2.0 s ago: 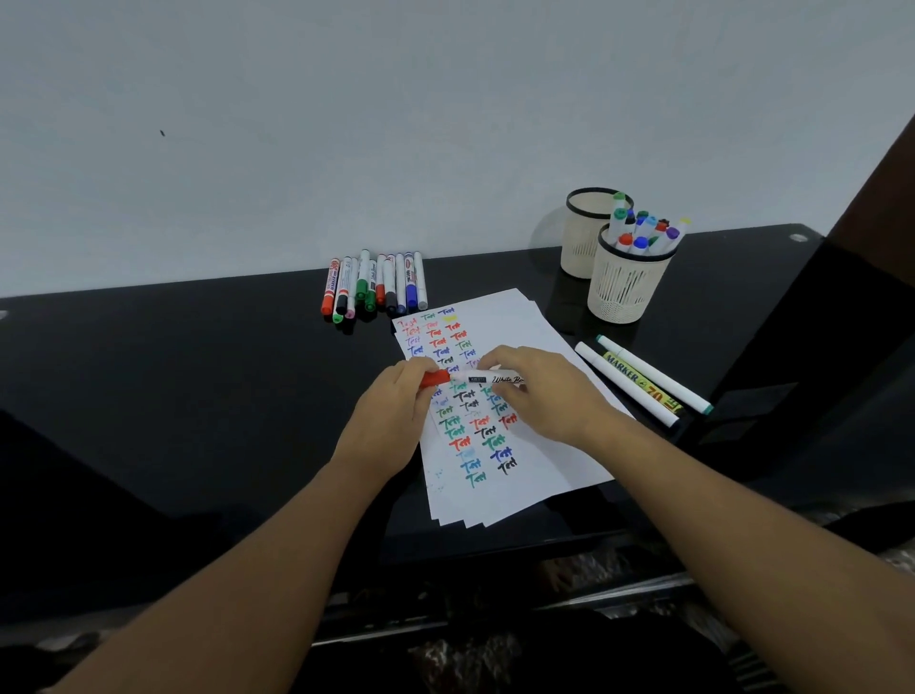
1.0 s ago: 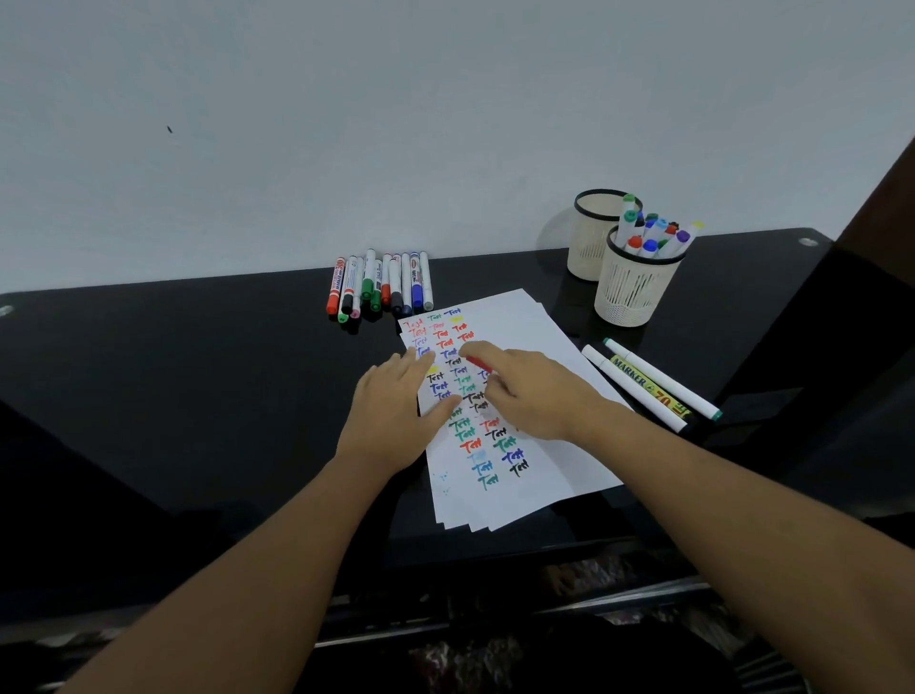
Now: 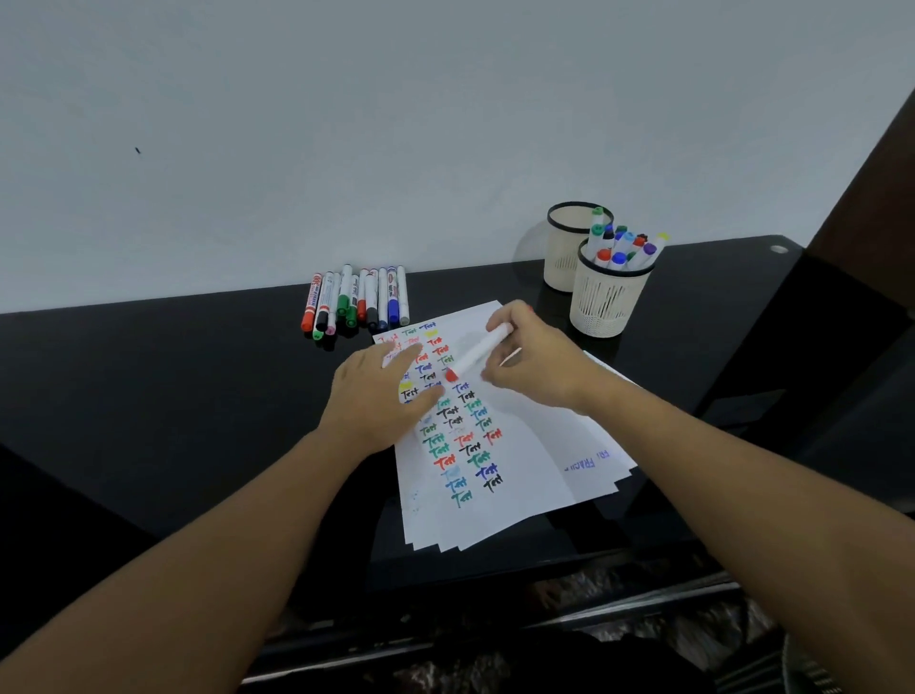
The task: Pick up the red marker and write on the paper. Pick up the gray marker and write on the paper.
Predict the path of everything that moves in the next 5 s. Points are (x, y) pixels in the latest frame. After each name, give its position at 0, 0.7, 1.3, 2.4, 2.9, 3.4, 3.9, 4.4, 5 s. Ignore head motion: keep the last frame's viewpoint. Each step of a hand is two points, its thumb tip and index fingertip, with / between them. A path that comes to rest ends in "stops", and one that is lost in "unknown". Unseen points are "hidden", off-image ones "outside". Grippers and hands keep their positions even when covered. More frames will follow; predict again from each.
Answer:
red marker: (479, 352) (539, 188) (580, 175) hidden hidden (581, 227) hidden hidden hidden
gray marker: (403, 295) (403, 295) (403, 295) (403, 295) (403, 295) (406, 287) hidden hidden (439, 355)
left hand: (438, 385)/(415, 340) (446, 388)/(430, 351) (446, 387)/(430, 349) (450, 385)/(430, 346) (441, 381)/(415, 349) (441, 380)/(415, 348) (442, 378)/(415, 346) (439, 376)/(411, 343) (426, 369)/(409, 330)
right hand: (485, 370)/(487, 332) (535, 182)/(536, 195) (582, 161)/(594, 155) (482, 215)/(487, 220) (436, 341)/(398, 311) (433, 335)/(402, 314) (423, 314)/(407, 289) (432, 339)/(430, 336) (444, 354)/(434, 342)

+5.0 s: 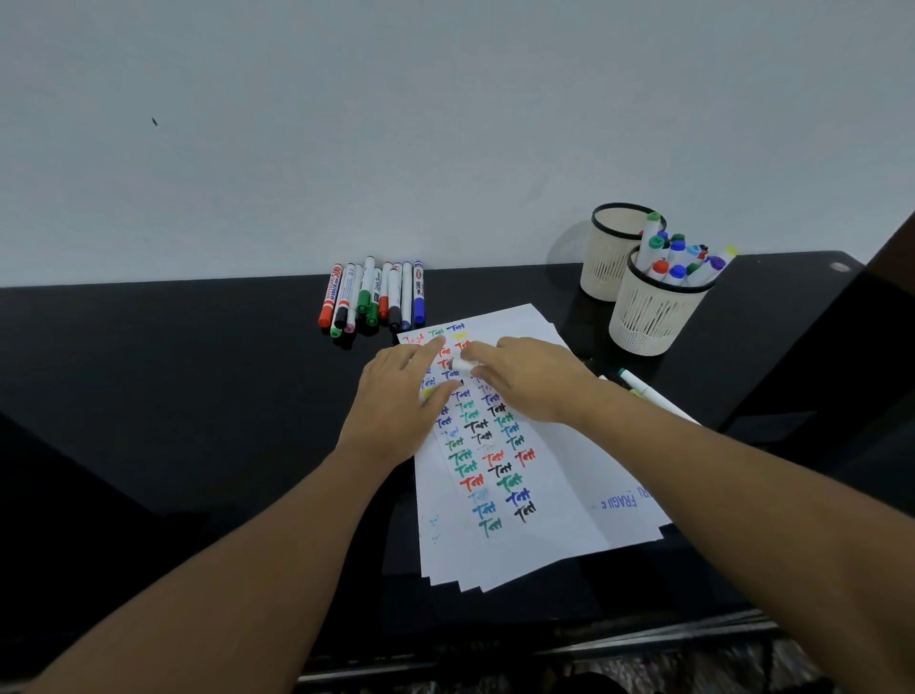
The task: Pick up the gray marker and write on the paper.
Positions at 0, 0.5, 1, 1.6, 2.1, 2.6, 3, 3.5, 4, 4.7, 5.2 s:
gray marker: (466, 363) (464, 368) (534, 373) (623, 474) (630, 475) (617, 475) (618, 474) (624, 473) (624, 471) (626, 473) (655, 475)
left hand: (452, 379)/(435, 335) (436, 380)/(432, 363) (460, 393)/(457, 340) (472, 438)/(462, 393) (481, 445)/(461, 392) (481, 446)/(461, 392) (480, 446)/(460, 392) (479, 445)/(460, 393) (480, 446)/(460, 393) (481, 445)/(459, 393) (471, 433)/(454, 389)
right hand: (473, 365)/(462, 349) (476, 360)/(476, 337) (516, 397)/(529, 369) (554, 461)/(559, 462) (562, 454)/(559, 461) (559, 459)/(553, 465) (557, 457)/(553, 463) (564, 456)/(563, 464) (566, 456)/(562, 465) (566, 455)/(565, 466) (594, 435)/(585, 424)

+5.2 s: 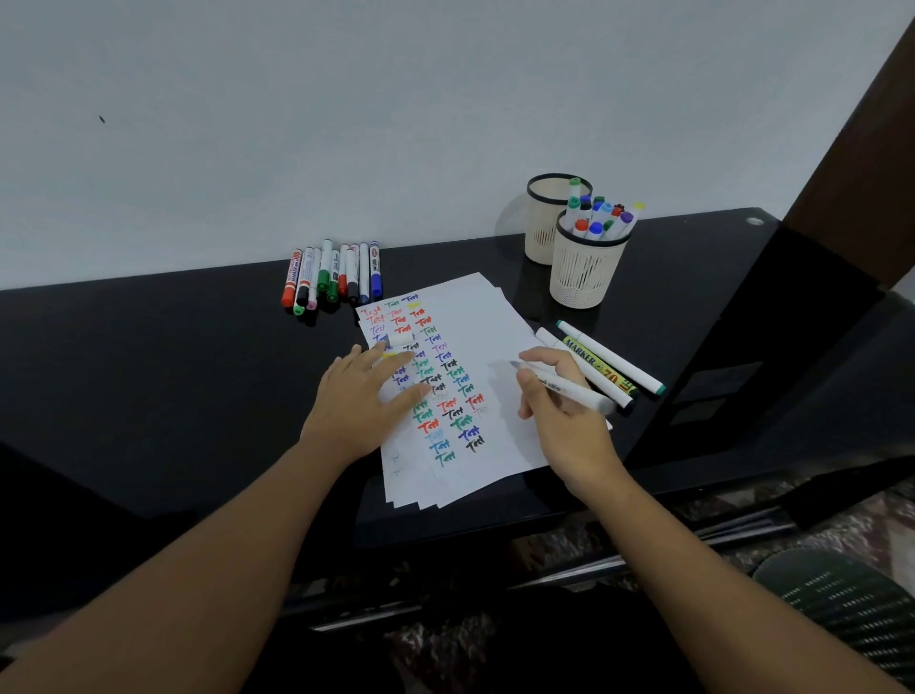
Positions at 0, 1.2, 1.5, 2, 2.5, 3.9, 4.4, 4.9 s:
gray marker: (563, 386) (460, 333) (456, 333) (441, 342) hidden (456, 335) (468, 292) (466, 307)
left hand: (425, 384)/(410, 350) (391, 339)/(391, 325) (394, 338)/(393, 322) (406, 346)/(411, 326) (405, 344)/(393, 303) (436, 360)/(408, 327) stops
right hand: (525, 369)/(517, 361) (469, 336)/(461, 324) (467, 334)/(457, 321) (440, 344)/(429, 307) (445, 338)/(419, 314) (444, 344)/(434, 326) (454, 311)/(446, 263) (445, 326)/(445, 299)

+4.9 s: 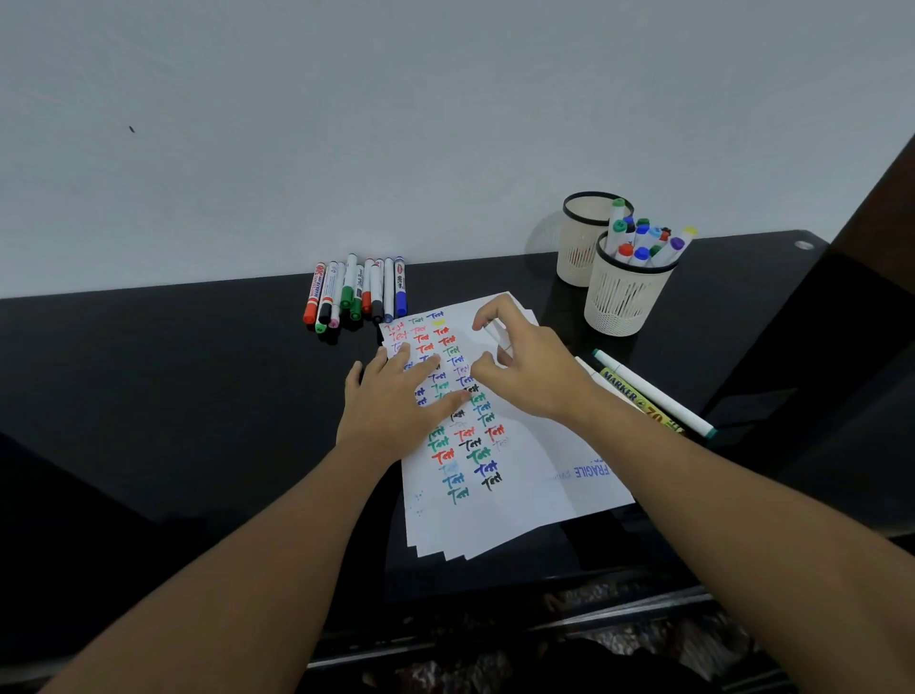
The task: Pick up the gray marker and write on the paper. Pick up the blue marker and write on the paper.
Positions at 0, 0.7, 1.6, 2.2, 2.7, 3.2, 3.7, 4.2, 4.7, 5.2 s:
gray marker: (499, 335) (525, 339) (537, 269) (586, 158) (617, 170) (599, 209) stops
blue marker: (400, 286) (400, 286) (400, 286) (400, 286) (400, 286) (400, 286) (400, 286) (400, 286) (411, 288) (470, 289)
blue marker cap: (400, 303) (400, 303) (400, 303) (400, 303) (400, 303) (400, 303) (400, 303) (400, 303) (423, 311) (423, 290)
left hand: (467, 391)/(434, 353) (466, 392)/(434, 352) (464, 379)/(433, 347) (460, 379)/(433, 340) (459, 376)/(433, 337) (460, 375)/(433, 337) (461, 375)/(433, 341) (453, 374)/(428, 343) stops
right hand: (476, 355)/(478, 326) (507, 312)/(500, 299) (514, 278)/(515, 275) (589, 157)/(584, 167) (611, 168)/(617, 173) (597, 176)/(616, 165) (513, 190)/(515, 195) (441, 317)/(404, 287) (443, 316)/(414, 303) (433, 295)/(423, 274)

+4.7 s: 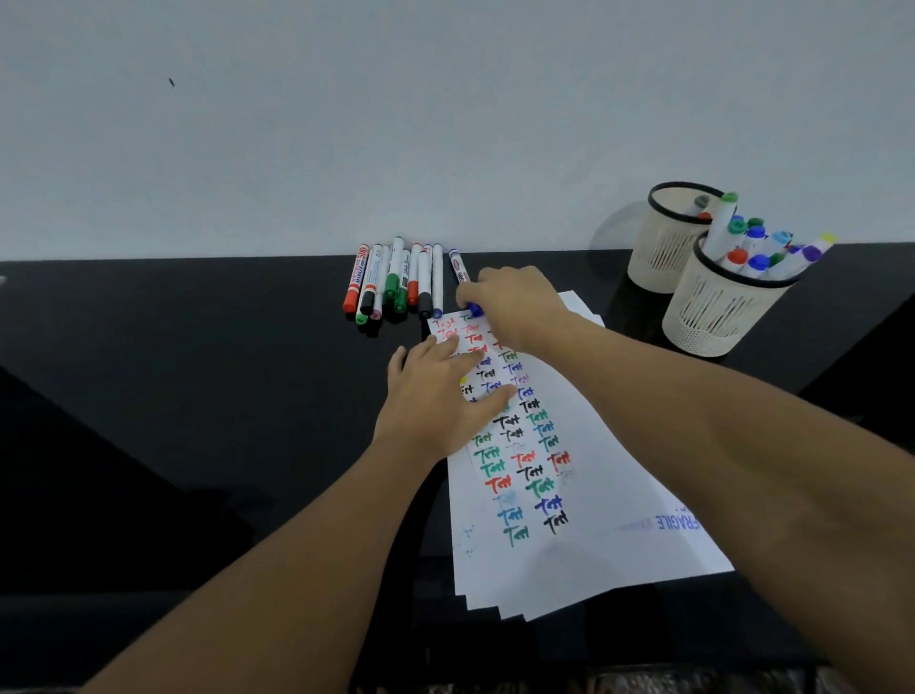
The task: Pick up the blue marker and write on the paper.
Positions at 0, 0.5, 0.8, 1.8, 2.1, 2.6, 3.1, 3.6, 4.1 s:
blue marker: (463, 280) (534, 288) (521, 339) (581, 391) (651, 415) (669, 491) (655, 486) (651, 486) (659, 486)
blue marker cap: (475, 308) (480, 286) (507, 335) (489, 371) stops
left hand: (509, 385)/(481, 344) (506, 382)/(473, 344) (497, 373)/(465, 326) (496, 386)/(482, 319) (519, 480)/(513, 415) stops
right hand: (498, 316)/(466, 298) (492, 293)/(482, 268) (516, 341)/(516, 331) (585, 421)/(584, 375) (612, 408)/(582, 409) (606, 488)/(616, 492) (603, 485)/(603, 493) stops

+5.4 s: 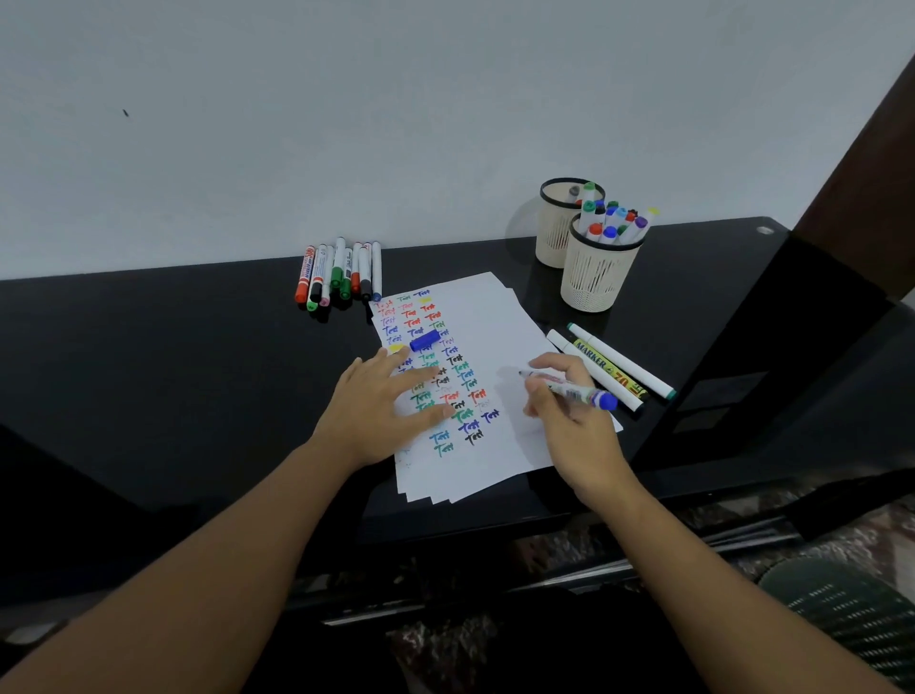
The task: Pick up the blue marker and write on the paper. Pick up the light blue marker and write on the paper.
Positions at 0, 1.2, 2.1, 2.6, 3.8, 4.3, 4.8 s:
blue marker: (566, 388) (472, 336) (473, 333) (488, 335) (508, 258) (536, 209) (575, 133)
blue marker cap: (425, 341) (424, 334) (466, 328) (478, 323) (508, 307) (512, 253) (558, 173)
left hand: (448, 405)/(436, 366) (410, 339)/(414, 321) (439, 356)/(419, 329) stops
right hand: (531, 380)/(528, 374) (472, 342)/(467, 327) (474, 337)/(450, 307) (469, 338)/(462, 301) (500, 253)/(497, 280) (519, 207)/(535, 207) (563, 137)/(577, 139)

